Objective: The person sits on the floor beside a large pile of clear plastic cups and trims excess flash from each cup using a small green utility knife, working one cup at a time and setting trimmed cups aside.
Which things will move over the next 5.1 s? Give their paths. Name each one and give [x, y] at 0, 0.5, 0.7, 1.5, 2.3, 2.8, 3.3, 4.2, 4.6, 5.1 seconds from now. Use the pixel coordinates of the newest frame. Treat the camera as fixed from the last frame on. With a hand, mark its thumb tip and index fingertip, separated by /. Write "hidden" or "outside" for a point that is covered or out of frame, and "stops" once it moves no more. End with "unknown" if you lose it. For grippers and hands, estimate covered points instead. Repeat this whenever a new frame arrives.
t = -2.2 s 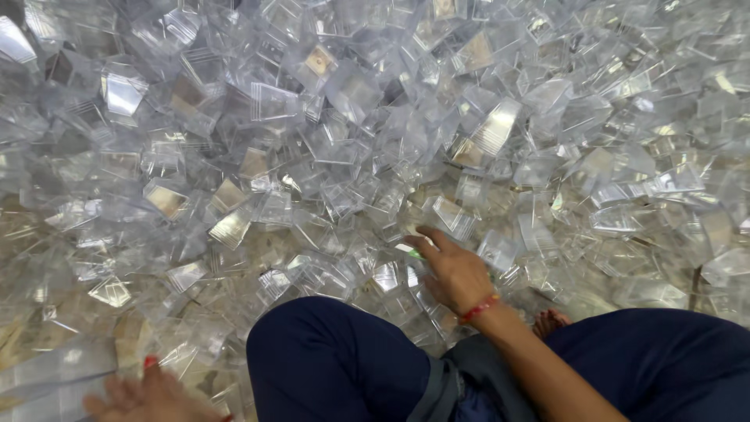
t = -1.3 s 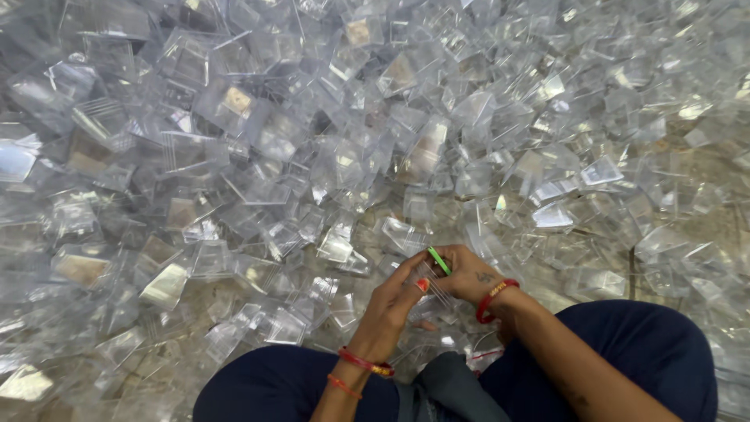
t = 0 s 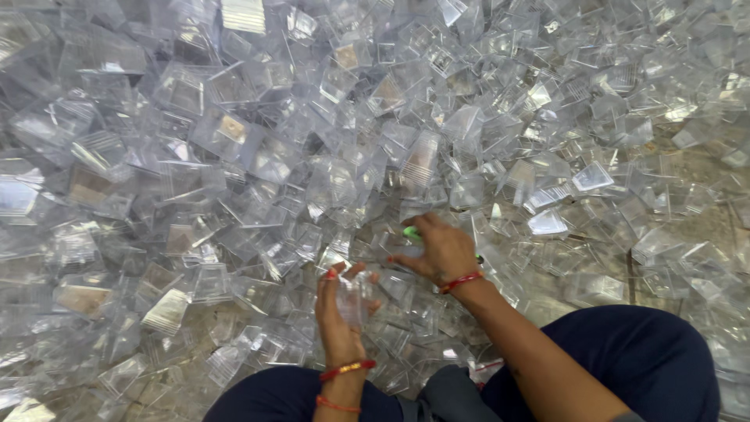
green utility knife: [411, 232] [410, 240] [427, 246] [481, 202] [420, 245] [435, 257] [433, 256] [417, 278] [444, 283] [448, 251]
stack of clear plastic cups: [355, 297] [370, 302] [375, 301] [376, 307] [379, 308] [400, 297] [398, 295] [392, 306] [370, 307] [406, 323]
clear plastic cup: hidden hidden hidden [457, 282] hidden hidden hidden hidden [433, 302] [424, 269]
left hand: [330, 276]/[342, 264] [353, 275]/[362, 265] [365, 275]/[369, 265] [351, 275]/[375, 261] [352, 275]/[373, 266] [401, 285]/[409, 282] [399, 286]/[403, 282] [382, 277]/[378, 253] [351, 276]/[357, 263] [400, 290]/[407, 288]
right hand: [392, 261]/[409, 231] [398, 268]/[410, 233] [406, 272]/[421, 226] [454, 214]/[455, 215] [406, 261]/[406, 245] [412, 273]/[402, 266] [414, 272]/[399, 265] [405, 283]/[396, 280] [444, 321]/[433, 280] [435, 257]/[416, 241]

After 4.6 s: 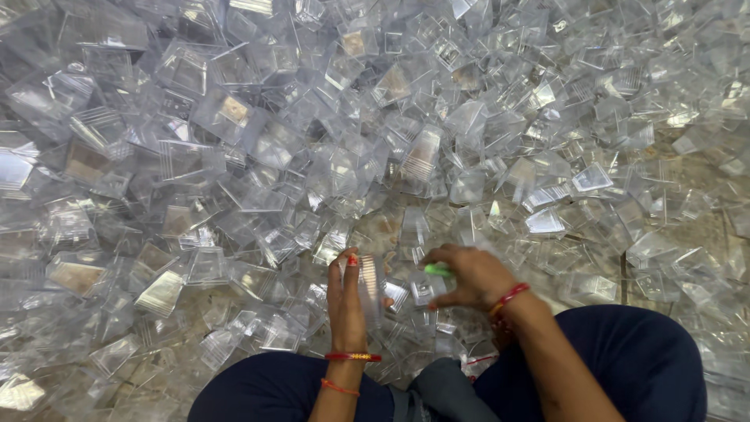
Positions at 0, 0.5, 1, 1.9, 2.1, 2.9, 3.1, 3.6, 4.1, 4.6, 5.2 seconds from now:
green utility knife: [437, 271] [443, 239] [432, 235] [430, 233] [430, 232] [435, 231] [420, 250] [420, 250] [406, 261] [446, 232] [409, 268]
stack of clear plastic cups: [367, 290] [400, 306] [396, 293] [395, 292] [398, 294] [359, 292] [357, 288] [386, 286] [356, 287] [377, 282] [346, 291]
clear plastic cup: [427, 287] [419, 255] [409, 255] [407, 253] [408, 253] hidden hidden hidden hidden hidden hidden
left hand: [351, 260]/[356, 249] [396, 274]/[402, 274] [402, 277]/[400, 273] [401, 277]/[398, 273] [403, 276]/[398, 272] [329, 263]/[326, 255] [328, 262]/[329, 245] [390, 274]/[377, 241] [346, 261]/[336, 240] [374, 271]/[359, 243] [332, 268]/[317, 242]
right hand: [436, 305]/[426, 267] [430, 244]/[412, 229] [420, 254]/[395, 226] [426, 249]/[394, 226] [427, 249]/[394, 227] [420, 248]/[426, 239] [415, 260]/[417, 244] [401, 249]/[392, 257] [389, 276]/[395, 272] [414, 242]/[414, 246] [400, 289]/[400, 272]

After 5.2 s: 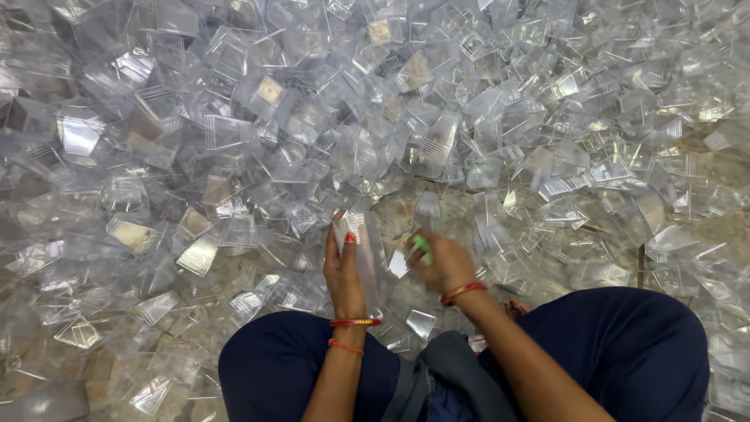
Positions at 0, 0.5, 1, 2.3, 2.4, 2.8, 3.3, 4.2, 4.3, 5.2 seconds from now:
green utility knife: [421, 244] [475, 236] [462, 241] [442, 251] [442, 246] [430, 250] [418, 283] [421, 268] [422, 269] [396, 291]
stack of clear plastic cups: [361, 258] [417, 268] [411, 275] [377, 266] [379, 265] [378, 269] [379, 257] [376, 254] [375, 255] [364, 248]
left hand: [349, 235]/[338, 213] [421, 265]/[412, 225] [393, 261]/[410, 233] [344, 233]/[358, 204] [348, 232]/[363, 203] [340, 236]/[366, 210] [343, 233]/[355, 209] [338, 237]/[353, 213] [338, 238]/[353, 214] [319, 231]/[339, 205]
right hand: [411, 263]/[412, 247] [454, 246]/[442, 227] [453, 249]/[450, 244] [453, 244]/[424, 252] [455, 242]/[426, 241] [425, 256]/[415, 246] [389, 287]/[408, 273] [432, 260]/[406, 252] [433, 257]/[406, 247] [388, 295]/[390, 275]

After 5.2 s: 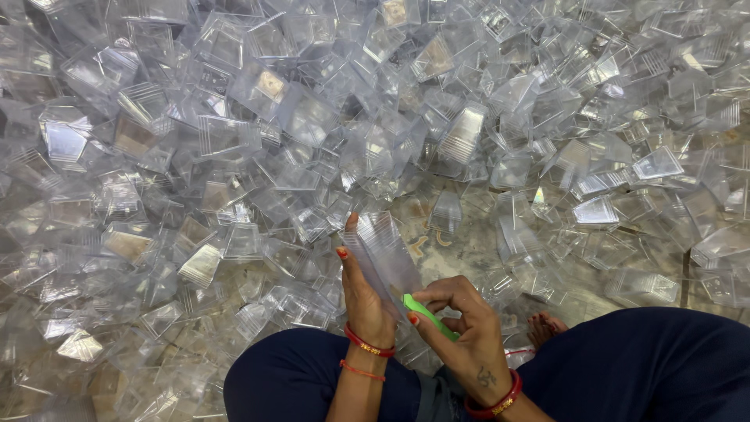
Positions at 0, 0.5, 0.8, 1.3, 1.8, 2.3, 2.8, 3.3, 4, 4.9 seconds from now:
green utility knife: [424, 314] [429, 292] [427, 311] [428, 292] [442, 269] [455, 286] [433, 277] [419, 302] [427, 282] [428, 286]
left hand: [335, 248]/[355, 214] [339, 251]/[356, 216] [338, 252]/[357, 218] [338, 251]/[355, 217] [334, 252]/[354, 220] [358, 237]/[356, 208] [329, 242]/[351, 210] [325, 244]/[349, 210] [325, 250]/[346, 215] [336, 254]/[360, 218]
right hand: [415, 318]/[416, 295] [430, 304]/[431, 286] [418, 315]/[419, 296] [429, 303]/[432, 285] [448, 281]/[445, 265] [412, 307]/[428, 261] [439, 291]/[427, 256] [419, 314]/[413, 284] [436, 295]/[436, 274] [430, 298]/[432, 275]

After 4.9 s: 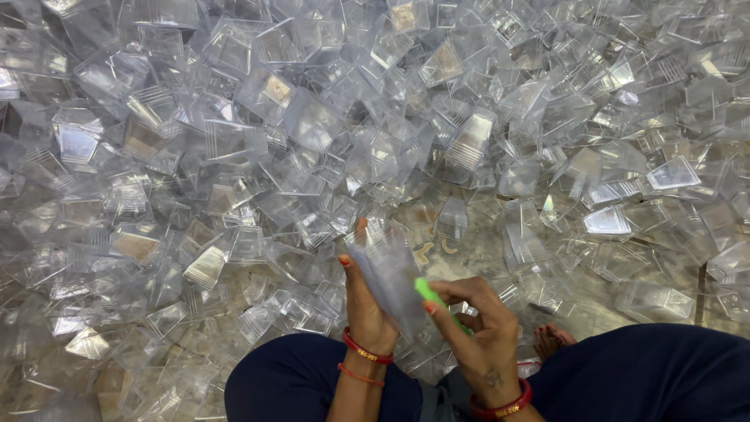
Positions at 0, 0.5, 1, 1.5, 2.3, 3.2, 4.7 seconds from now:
green utility knife: [430, 294] [424, 313] [429, 337] [424, 331] [422, 331] [420, 332] [434, 317]
stack of clear plastic cups: [388, 277] [387, 273] [376, 271] [372, 273] stops
left hand: [338, 260]/[363, 224] [340, 260]/[365, 226] [324, 258]/[346, 221] [322, 259]/[344, 222] [324, 261]/[346, 223] [324, 261]/[346, 225] [317, 263]/[340, 223]
right hand: [432, 307]/[434, 284] [421, 319]/[423, 295] [425, 345]/[423, 320] [419, 338]/[420, 313] [417, 338]/[418, 313] [414, 338]/[413, 313] [431, 323]/[434, 302]

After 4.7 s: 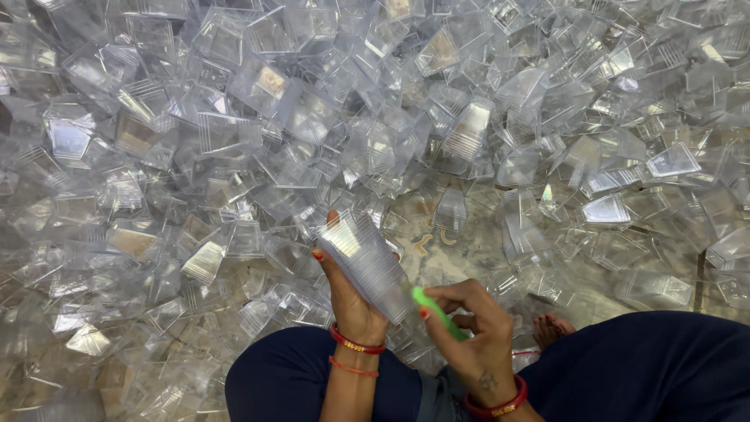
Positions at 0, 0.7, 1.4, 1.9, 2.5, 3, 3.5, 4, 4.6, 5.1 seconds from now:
green utility knife: [430, 306] [454, 301] [449, 300] [471, 297] [470, 296] [473, 301] [563, 237] [523, 247] [515, 284] [518, 299]
stack of clear plastic cups: [366, 265] [387, 263] [393, 267] [407, 265] [409, 264] [392, 257] [440, 287] [432, 289] [452, 321] [445, 311]
left hand: [313, 254]/[336, 214] [341, 256]/[356, 220] [353, 255]/[369, 224] [434, 294]/[386, 213] [436, 298]/[391, 214] [413, 270]/[366, 213] [456, 305]/[429, 232] [431, 302]/[428, 237] [441, 332]/[464, 275] [446, 326]/[457, 263]
right hand: [428, 312]/[430, 291] [404, 318]/[429, 269] [410, 323]/[435, 279] [432, 323]/[450, 274] [434, 326]/[451, 280] [441, 344]/[452, 297] [506, 255]/[543, 204] [527, 256]/[508, 225] [498, 344]/[498, 276] [494, 312]/[504, 305]

